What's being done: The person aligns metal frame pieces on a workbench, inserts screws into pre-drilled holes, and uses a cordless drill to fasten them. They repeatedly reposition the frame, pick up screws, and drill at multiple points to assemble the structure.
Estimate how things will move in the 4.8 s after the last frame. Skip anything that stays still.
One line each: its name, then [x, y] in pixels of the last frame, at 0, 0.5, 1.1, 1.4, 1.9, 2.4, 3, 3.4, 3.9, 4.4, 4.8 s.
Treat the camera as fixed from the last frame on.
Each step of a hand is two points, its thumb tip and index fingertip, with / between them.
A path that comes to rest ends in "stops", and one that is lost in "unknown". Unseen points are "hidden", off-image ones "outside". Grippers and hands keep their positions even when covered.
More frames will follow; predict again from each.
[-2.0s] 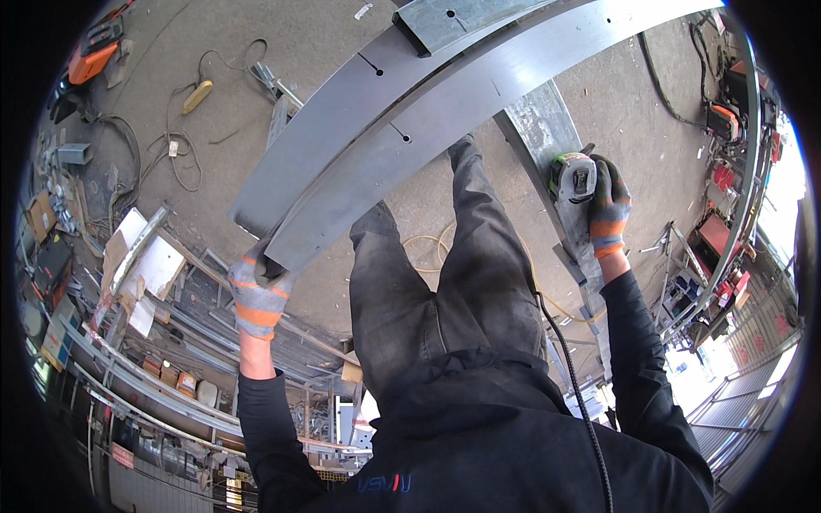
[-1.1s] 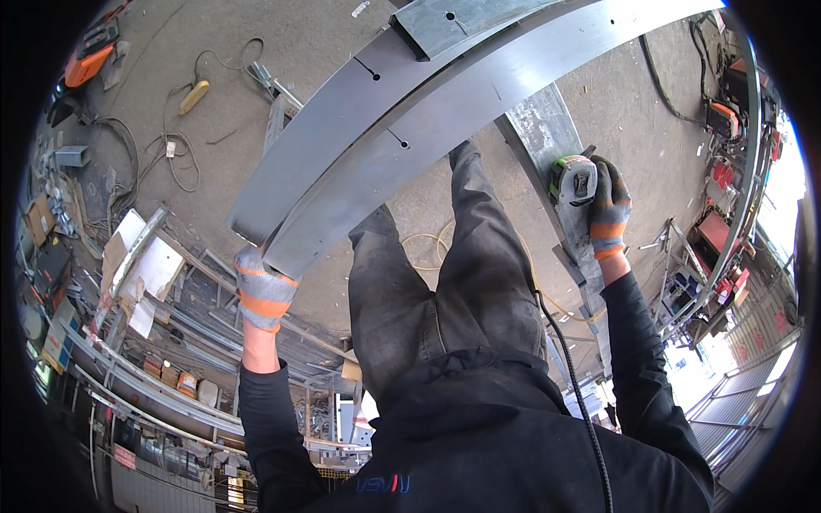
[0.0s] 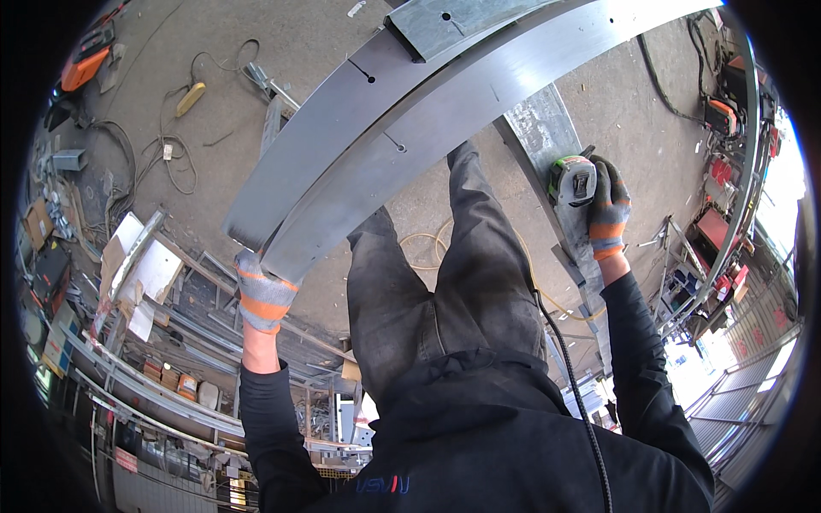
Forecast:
long grey steel tube: [466, 101] [466, 101] [465, 101] [464, 105] [465, 108] [467, 106] [467, 108] [460, 96] [471, 80] [459, 69] [418, 71]
left hand: [297, 253]/[290, 229] [295, 254]/[289, 230] [293, 247]/[282, 224] [285, 246]/[274, 225] [286, 247]/[271, 226] [293, 256]/[283, 234] [289, 263]/[276, 242] [281, 257]/[274, 239] [282, 255]/[271, 241] [266, 252]/[246, 249] [250, 256]/[223, 247]
right hand: [598, 168]/[593, 157] [599, 167]/[593, 158] [599, 168]/[593, 157] [600, 168]/[592, 157] [599, 169]/[592, 159] [599, 168]/[592, 158] [599, 169]/[592, 158] [614, 164]/[612, 148] outside outside outside

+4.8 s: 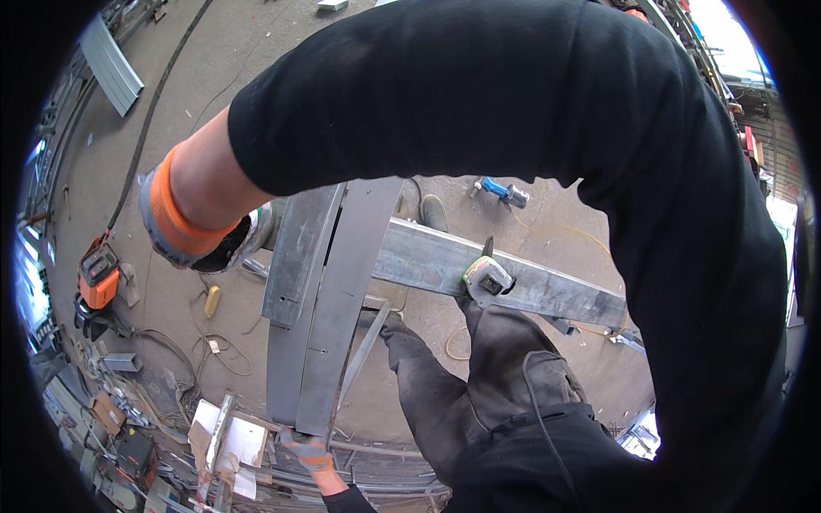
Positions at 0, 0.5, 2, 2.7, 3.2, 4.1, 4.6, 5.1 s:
long grey steel tube: [362, 224] [384, 196] [405, 194] [408, 195] [409, 193] [415, 191] [402, 226] [397, 241]
metal screw: hidden [194, 146] [392, 145] [393, 139] [399, 132] [394, 146] [387, 153] [379, 161]
left hand: [310, 419]/[288, 419] [319, 414]/[295, 407] [319, 415]/[299, 410] [320, 414]/[303, 408] [326, 417]/[301, 406] [326, 416]/[306, 407] [328, 412]/[312, 403] [326, 412]/[314, 406]
right hand: [194, 233]/[189, 229] [215, 142]/[180, 143] [410, 151]/[388, 141] [413, 140]/[394, 134] [428, 142]/[396, 131] [412, 150]/[386, 142] [228, 207]/[234, 194] [201, 283]/[174, 288]

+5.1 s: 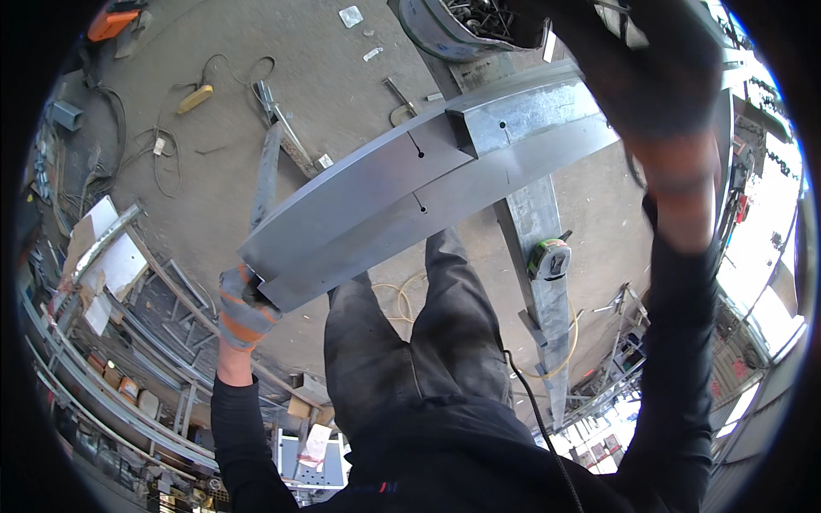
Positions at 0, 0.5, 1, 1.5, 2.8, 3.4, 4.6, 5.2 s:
long grey steel tube: [503, 173] [514, 161] [520, 163] [519, 160] [522, 158] [520, 159] [530, 152] [523, 155]
metal screw: hidden [422, 215] [483, 243] [450, 216] [435, 216] [440, 211] hidden [426, 220]
right hand: [544, 29]/outside [472, 232]/[435, 204] [476, 264]/[451, 211] [457, 227]/[439, 202] [449, 224]/[433, 212] [446, 220]/[441, 205] [455, 228]/[422, 218] [466, 223]/[439, 223]

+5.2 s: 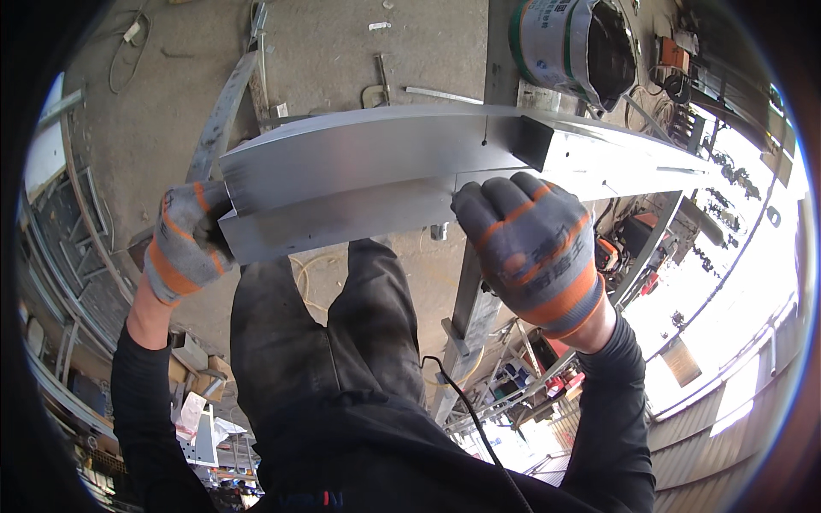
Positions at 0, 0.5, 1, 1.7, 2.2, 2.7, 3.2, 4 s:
long grey steel tube: [546, 181] [548, 181] [529, 180] [527, 178] [536, 176] [539, 175] [531, 186] [518, 191]
left hand: [247, 234]/[250, 198] [244, 228]/[249, 195] [247, 231]/[248, 200] [239, 228]/[247, 199] [249, 229]/[253, 200] [248, 230]/[250, 203] [243, 229]/[242, 197] [227, 234]/[226, 198]
right hand: [491, 222]/[475, 213] [466, 211]/[471, 208] [465, 218]/[469, 208] [465, 211]/[475, 208] [472, 219]/[479, 211] [465, 204]/[473, 201] [630, 87]/[645, 67] [608, 198]/[610, 191]

